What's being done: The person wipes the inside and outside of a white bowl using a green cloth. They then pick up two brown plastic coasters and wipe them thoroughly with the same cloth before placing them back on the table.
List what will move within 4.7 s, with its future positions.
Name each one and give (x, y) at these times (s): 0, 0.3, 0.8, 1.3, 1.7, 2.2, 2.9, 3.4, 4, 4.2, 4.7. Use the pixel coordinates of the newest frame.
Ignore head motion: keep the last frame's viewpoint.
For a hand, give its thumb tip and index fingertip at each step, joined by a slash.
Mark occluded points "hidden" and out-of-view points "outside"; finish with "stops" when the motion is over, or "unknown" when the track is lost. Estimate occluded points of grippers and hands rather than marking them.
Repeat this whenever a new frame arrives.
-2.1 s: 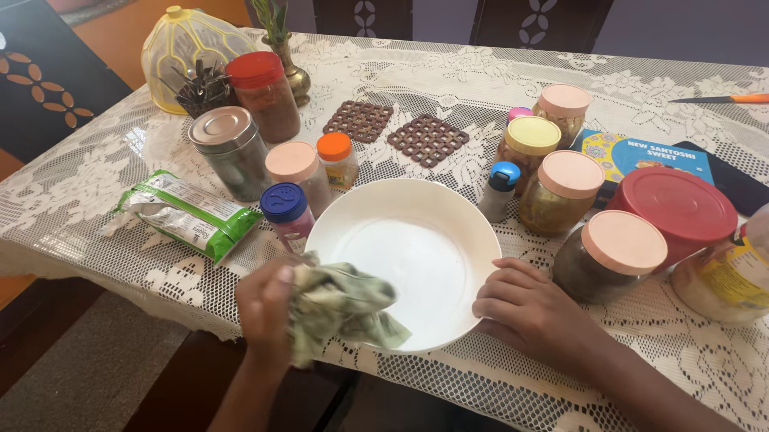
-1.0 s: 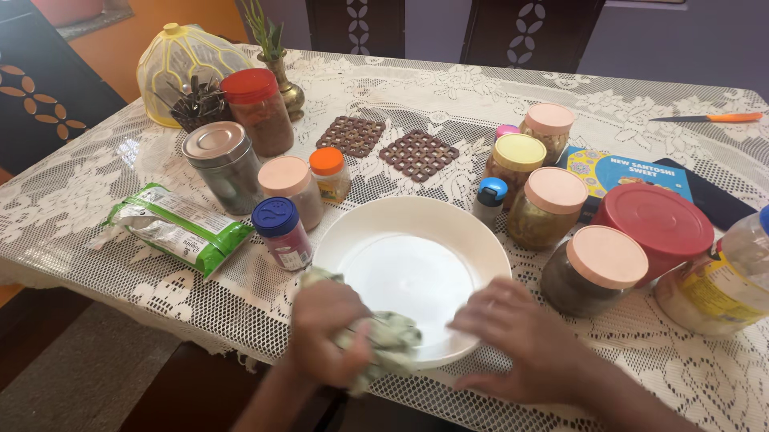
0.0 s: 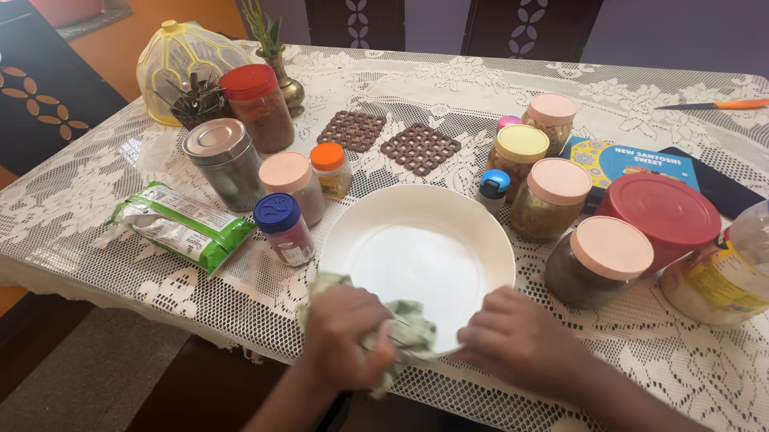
green cloth: (390, 329) (373, 331) (367, 329) (374, 328) (400, 333) (403, 331) (397, 331) (404, 328) (392, 327) (407, 337) (382, 319)
left hand: (384, 330)/(381, 326) (352, 313)/(353, 314) (346, 314)/(348, 310) (357, 309)/(357, 311) (387, 337)/(387, 329) (389, 331)/(386, 333) (387, 322)/(382, 323) (387, 319)/(389, 319) (399, 333)/(377, 316) (423, 340)/(393, 325) (374, 310)/(367, 301)
right hand: (465, 357)/(464, 339) (495, 346)/(487, 310) (486, 344)/(480, 303) (486, 345)/(481, 311) (461, 364)/(464, 343) (461, 361)/(467, 338) (461, 367)/(462, 335) (456, 365)/(463, 337) (488, 343)/(493, 332) (474, 356)/(481, 343) (488, 326)/(485, 304)

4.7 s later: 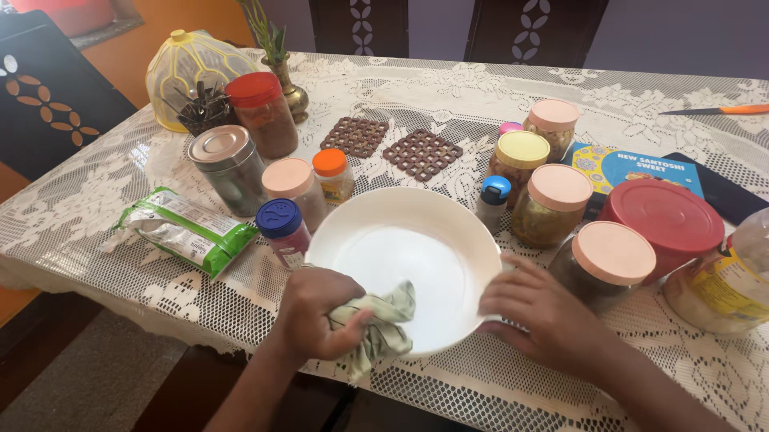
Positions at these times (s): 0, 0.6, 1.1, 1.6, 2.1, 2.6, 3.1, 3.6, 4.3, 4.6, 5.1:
white plastic bowl: (402, 271) (412, 282) (406, 283) (414, 273) (408, 272) (410, 276) (417, 275) (411, 274) (412, 272) (403, 270) (411, 272)
green cloth: (374, 324) (373, 332) (365, 334) (420, 338) (417, 340) (399, 340) (401, 336) (415, 336) (416, 329) (385, 328) (405, 336)
left hand: (366, 314)/(359, 306) (354, 326)/(353, 312) (347, 321)/(351, 314) (407, 344)/(395, 333) (400, 346)/(387, 338) (378, 339)/(378, 325) (380, 332)/(379, 317) (398, 334)/(391, 320) (399, 322)/(388, 321) (366, 316)/(364, 313) (394, 329)/(382, 327)
right hand: (480, 331)/(477, 308) (485, 350)/(485, 331) (485, 352)/(477, 326) (452, 363)/(459, 345) (458, 361)/(458, 342) (454, 371)/(456, 350) (460, 367)/(467, 348) (468, 354)/(472, 334) (453, 358)/(451, 336) (470, 333)/(474, 314) (480, 344)/(480, 323)

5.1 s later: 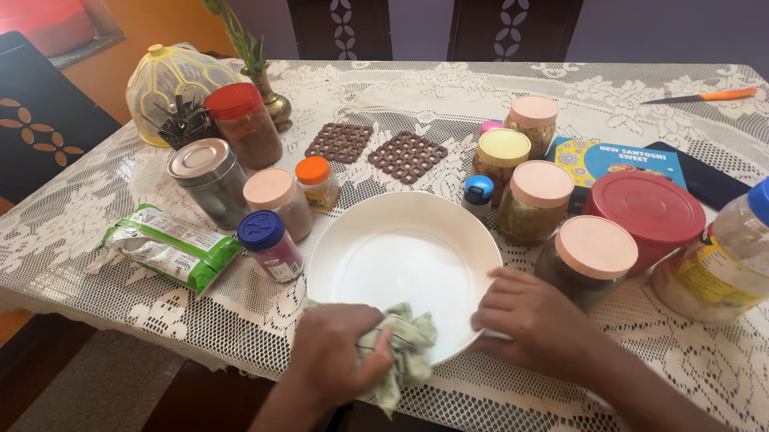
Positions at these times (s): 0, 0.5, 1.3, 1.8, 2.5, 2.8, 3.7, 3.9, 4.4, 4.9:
white plastic bowl: (404, 280) (392, 280) (393, 287) (391, 291) (397, 289) (405, 284) (408, 302) (404, 306) (411, 302) (415, 296)
green cloth: (399, 346) (378, 343) (408, 358) (425, 352) (380, 257) (359, 267) (337, 274) (373, 277) (432, 256) (385, 219)
left hand: (387, 339)/(375, 337) (363, 333)/(348, 332) (423, 346)/(400, 322) (418, 341)/(413, 329) (362, 246)/(362, 240) (309, 264)/(331, 266) (325, 270)/(307, 271) (373, 281)/(358, 265) (420, 302)/(422, 269) (404, 258)/(402, 234)
right hand: (476, 351)/(475, 329) (478, 337)/(474, 317) (468, 357)/(465, 333) (465, 358)/(466, 334) (453, 368)/(468, 340) (457, 358)/(467, 326) (490, 295)/(488, 273) (465, 315)/(483, 260) (479, 262)/(471, 230) (473, 269)/(462, 237)

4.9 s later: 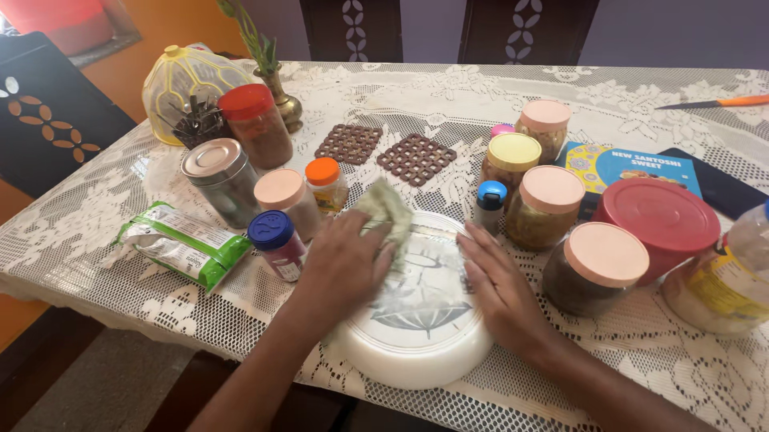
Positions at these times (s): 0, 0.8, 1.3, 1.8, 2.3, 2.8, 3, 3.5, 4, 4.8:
green cloth: (382, 220) (399, 244) (445, 273) (411, 257) (391, 228) (398, 242) (479, 273) (346, 265) (482, 289) (453, 295)
left hand: (401, 259)/(400, 235) (410, 270)/(410, 236) (430, 311)/(440, 272) (408, 277)/(415, 245) (408, 246)/(408, 219) (416, 247)/(420, 223) (464, 315)/(479, 289) (354, 283)/(348, 262) (481, 313)/(486, 279) (442, 345)/(456, 304)
right hand: (470, 270)/(460, 238) (475, 278)/(452, 245) (475, 276)/(450, 246) (472, 275)/(450, 242) (477, 273)/(456, 237) (483, 270)/(476, 224) (490, 263)/(487, 217) (473, 268)/(484, 221) (474, 277)/(480, 223) (483, 261)/(476, 227)

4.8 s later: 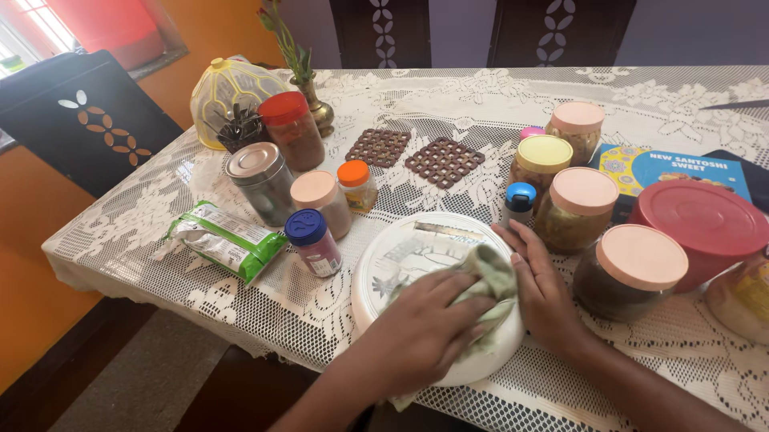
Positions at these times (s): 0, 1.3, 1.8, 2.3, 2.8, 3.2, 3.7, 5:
white plastic bowl: (439, 296) (443, 300) (445, 300) (438, 301) (442, 296) (446, 289) (426, 283) (433, 272)
green cloth: (487, 288) (458, 236) (377, 280) (432, 339) (520, 293) (470, 291) (407, 244) (408, 221)
left hand: (476, 335)/(490, 296) (465, 263)/(469, 223) (374, 259)/(363, 239) (473, 361)/(449, 330) (529, 337)/(526, 304) (526, 266)/(527, 241) (418, 194)/(399, 181) (400, 174)/(385, 182)
right hand: (517, 258)/(510, 225) (519, 258)/(514, 223) (517, 259)/(498, 234) (517, 258)/(497, 232) (554, 248)/(547, 223) (441, 393)/(433, 355) (431, 361)/(442, 286) (438, 349)/(446, 279)

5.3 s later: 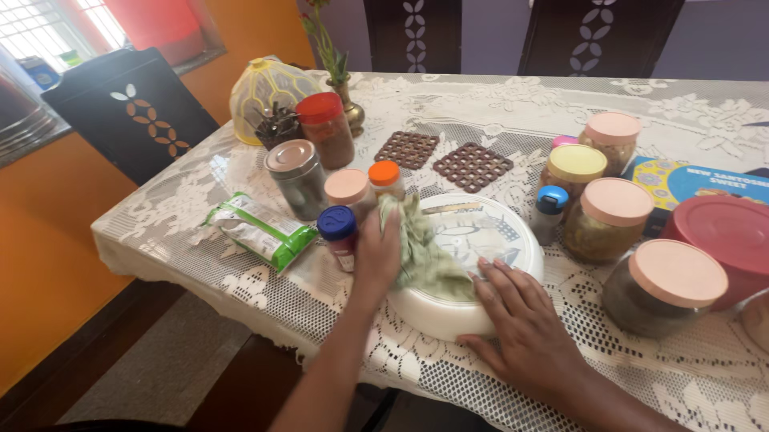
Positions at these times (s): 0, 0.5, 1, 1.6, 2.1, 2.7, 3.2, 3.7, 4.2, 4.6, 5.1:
white plastic bowl: (463, 268) (460, 266) (462, 259) (456, 254) (450, 273) (446, 278) (443, 272) (443, 267) stops
green cloth: (421, 252) (438, 321) (538, 301) (562, 257) (537, 267) (469, 212) (462, 233) (450, 261) (457, 239) (462, 211) (475, 284)
left hand: (394, 212)/(394, 210) (437, 338)/(387, 303) (529, 347)/(555, 280) (505, 196)/(464, 182) (469, 227)/(435, 195) (402, 237)/(367, 217) (406, 238)/(384, 219) (399, 238)/(393, 225) (389, 236)/(385, 220) (394, 236)/(387, 219) (398, 238)/(389, 222)
right hand: (463, 337)/(479, 278) (473, 346)/(485, 268) (527, 362)/(539, 338) (513, 298)/(540, 248) (553, 285)/(549, 242) (408, 213)/(413, 207) (454, 240)/(447, 224) (454, 283)/(439, 267) (415, 276)/(412, 265) (435, 211)/(437, 200) (457, 319)/(457, 294)

